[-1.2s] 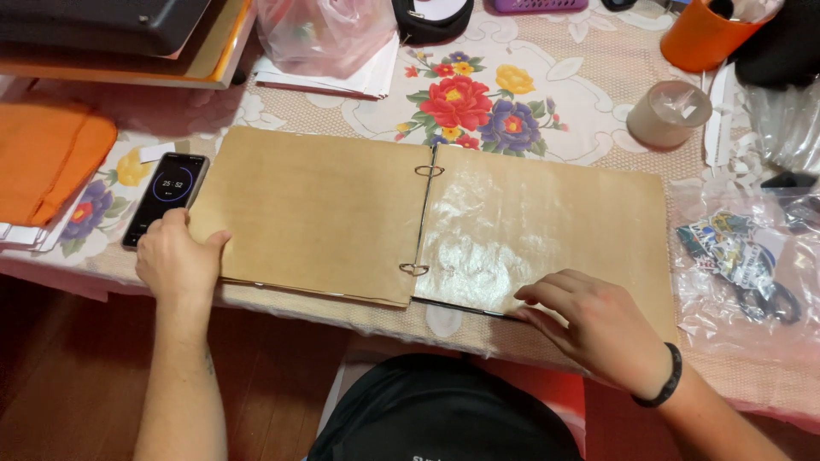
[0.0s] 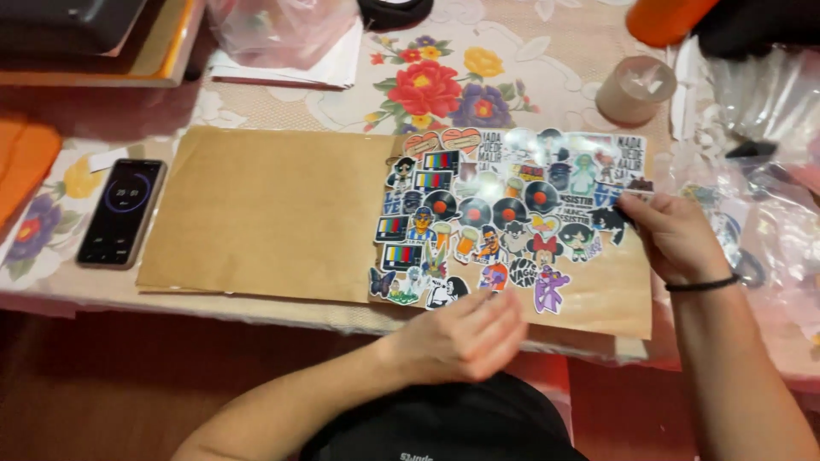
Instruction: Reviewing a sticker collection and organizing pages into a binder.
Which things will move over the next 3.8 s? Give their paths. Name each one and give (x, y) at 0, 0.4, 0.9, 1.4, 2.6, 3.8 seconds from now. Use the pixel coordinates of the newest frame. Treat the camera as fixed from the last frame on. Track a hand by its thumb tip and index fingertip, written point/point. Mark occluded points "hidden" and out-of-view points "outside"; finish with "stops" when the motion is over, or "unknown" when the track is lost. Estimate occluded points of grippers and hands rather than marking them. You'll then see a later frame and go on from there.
kraft ring binder with sticker pages: (410, 224) (412, 226) (413, 225) (411, 165) (332, 110) (465, 213)
left hand: (519, 352)/(523, 337) (468, 305)/(473, 291) (403, 263)/(381, 262) (390, 174)/(351, 180) outside/(190, 7) (347, 239)/(336, 224)
right hand: (626, 201)/(636, 219) (634, 200)/(634, 201) (635, 221)/(664, 188) (600, 244)/(618, 203) (471, 190)/(416, 188) (699, 116)/(704, 116)

